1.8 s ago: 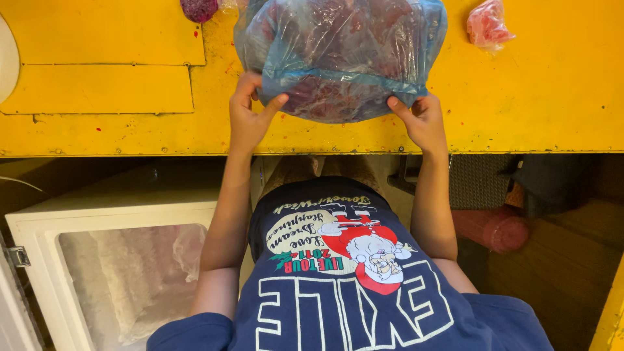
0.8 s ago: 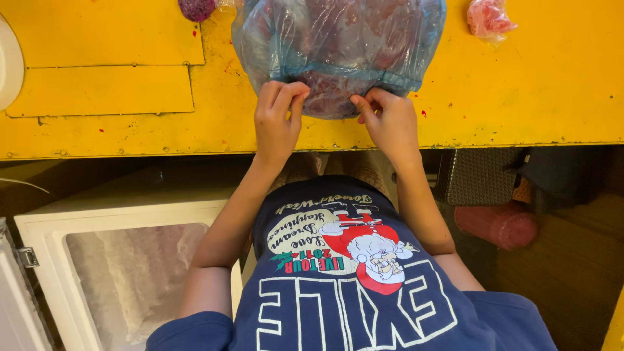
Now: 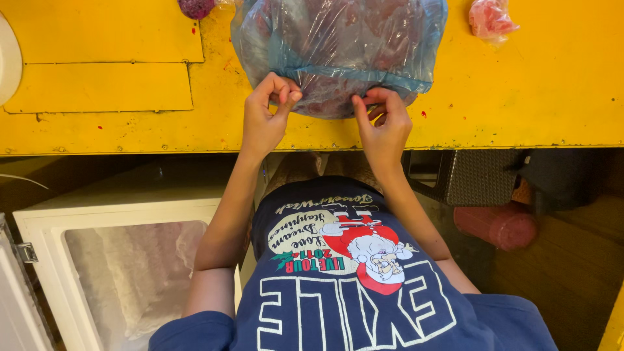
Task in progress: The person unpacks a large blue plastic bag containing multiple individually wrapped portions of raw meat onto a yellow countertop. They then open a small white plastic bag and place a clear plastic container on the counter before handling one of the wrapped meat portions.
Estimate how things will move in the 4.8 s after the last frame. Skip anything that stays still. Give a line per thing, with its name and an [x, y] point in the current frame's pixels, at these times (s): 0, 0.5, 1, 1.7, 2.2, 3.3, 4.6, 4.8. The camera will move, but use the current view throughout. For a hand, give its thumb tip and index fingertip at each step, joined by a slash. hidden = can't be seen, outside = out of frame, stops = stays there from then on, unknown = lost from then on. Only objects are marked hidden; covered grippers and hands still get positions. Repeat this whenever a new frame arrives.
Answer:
large blue plastic bag: [338, 55] [338, 57] [337, 59] [344, 59] [344, 59] [321, 84] [270, 132] [279, 137]
left hand: [299, 93]/[282, 102] [298, 95]/[277, 102] [300, 103]/[290, 103] [326, 109]/[326, 105] [308, 91]/[296, 85] [271, 155]/[263, 161] [218, 145]/[236, 108] [237, 139]/[248, 127]
right hand: [356, 99]/[370, 97] [363, 96]/[369, 99] [364, 101]/[375, 103] [358, 112]/[368, 113] [365, 116]/[373, 116] [415, 157]/[422, 146] [303, 174]/[308, 155] [289, 167]/[283, 116]

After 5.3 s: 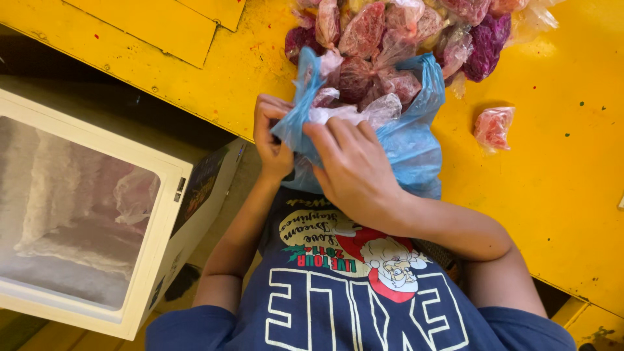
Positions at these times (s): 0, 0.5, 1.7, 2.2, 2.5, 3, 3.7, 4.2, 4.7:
large blue plastic bag: [375, 137] [382, 129] [359, 146] [403, 160] [410, 148] [417, 176] [384, 174] [465, 147] [434, 149]
large frozen clump of red wrapped portions: hidden hidden [383, 99] [418, 87] [451, 80] [453, 108] [435, 120] [478, 94] [486, 102]
left hand: [298, 122]/[289, 116] [300, 128]/[283, 130] [276, 129]/[280, 120] [357, 189]/[336, 178] [376, 184]/[365, 161] [376, 188]/[394, 180] [370, 193]/[370, 169] [431, 168]/[441, 152] [407, 172]/[421, 155]
right hand: [315, 165]/[308, 130] [313, 150]/[301, 135] [296, 142]/[296, 87] [425, 62]/[423, 39] [520, 42]/[511, 28] [565, 78]/[546, 66] [407, 153]/[495, 128] [558, 89]/[578, 87] [469, 172]/[544, 154]

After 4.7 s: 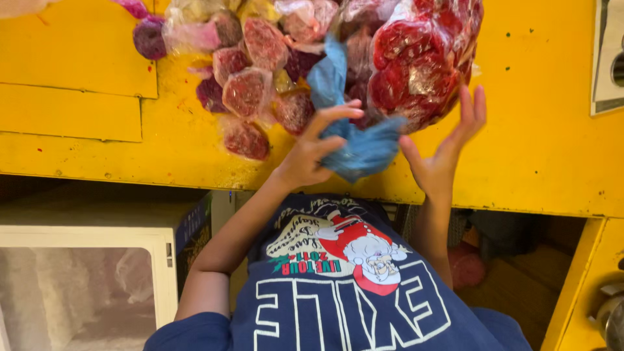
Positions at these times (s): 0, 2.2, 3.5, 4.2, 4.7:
large blue plastic bag: [356, 132] outside outside outside outside
large frozen clump of red wrapped portions: [424, 60] [406, 57] stops
left hand: [344, 160]/[344, 142] outside unknown
right hand: [400, 140]/[460, 98] [285, 78]/[329, 19] outside outside [239, 80]/[253, 28]

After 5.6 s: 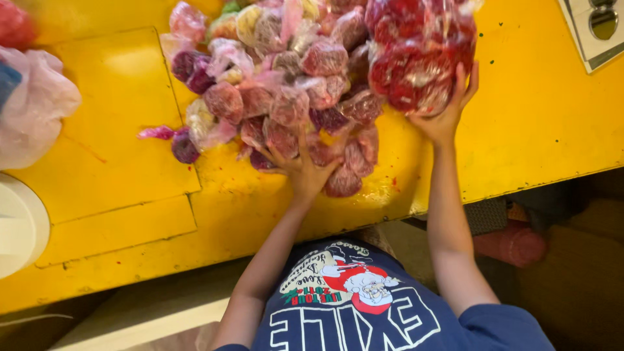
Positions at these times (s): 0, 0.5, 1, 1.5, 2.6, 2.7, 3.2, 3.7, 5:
bunch of small wrapped meat portions: [278, 88] [276, 91] [276, 88] [276, 100] [272, 98] [306, 166] stops
left hand: [341, 162]/[302, 127] [348, 192]/[311, 152] [354, 124]/[307, 97] [283, 187]/[271, 171] [303, 124]/[286, 101] [312, 145]/[299, 119] [339, 194]/[345, 166] [413, 260]/[435, 245] [493, 338]/[503, 318]
right hand: [400, 111]/[460, 66] [386, 163]/[420, 129] [350, 120]/[377, 102] [386, 161]/[386, 143] [315, 133]/[324, 88] [330, 143]/[342, 104] [357, 200]/[379, 175] [423, 277]/[451, 263] [515, 328]/[528, 298]

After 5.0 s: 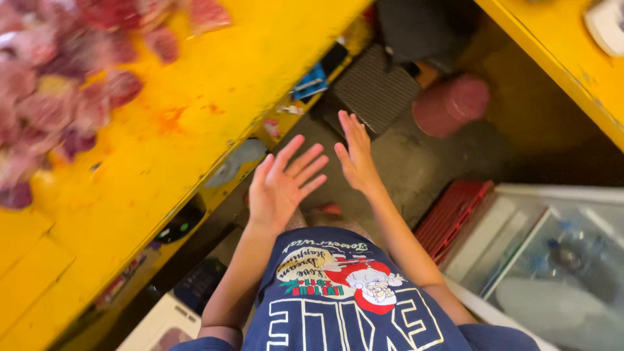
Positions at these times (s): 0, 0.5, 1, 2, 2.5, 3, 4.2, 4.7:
left hand: [270, 159]/[300, 141] [104, 226]/[108, 194] [21, 289]/[2, 274] outside outside outside outside [66, 200]/outside
right hand: [333, 147]/[340, 115] [195, 170]/[187, 136] [70, 216]/[23, 192] unknown

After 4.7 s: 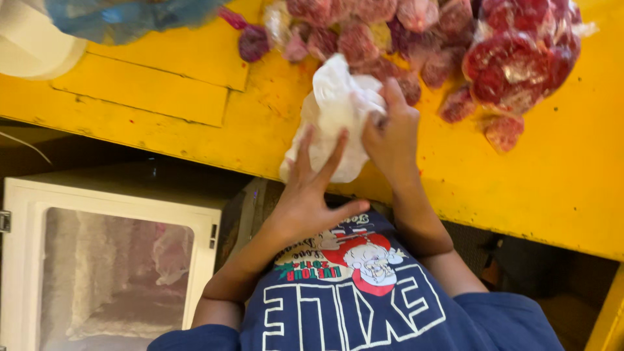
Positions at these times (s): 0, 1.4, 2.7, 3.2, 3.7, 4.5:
small white plastic bag: [333, 119] [312, 149] [423, 142] [411, 152] stops
left hand: [356, 203]/[330, 133] [243, 141]/[254, 128] [389, 157]/[412, 108] [397, 160]/[415, 129] [397, 266]/[429, 241] outside
right hand: [367, 108]/[372, 94] [382, 126]/[370, 119] [396, 163]/[454, 128] [411, 188]/[452, 161] [392, 272]/[447, 263] outside

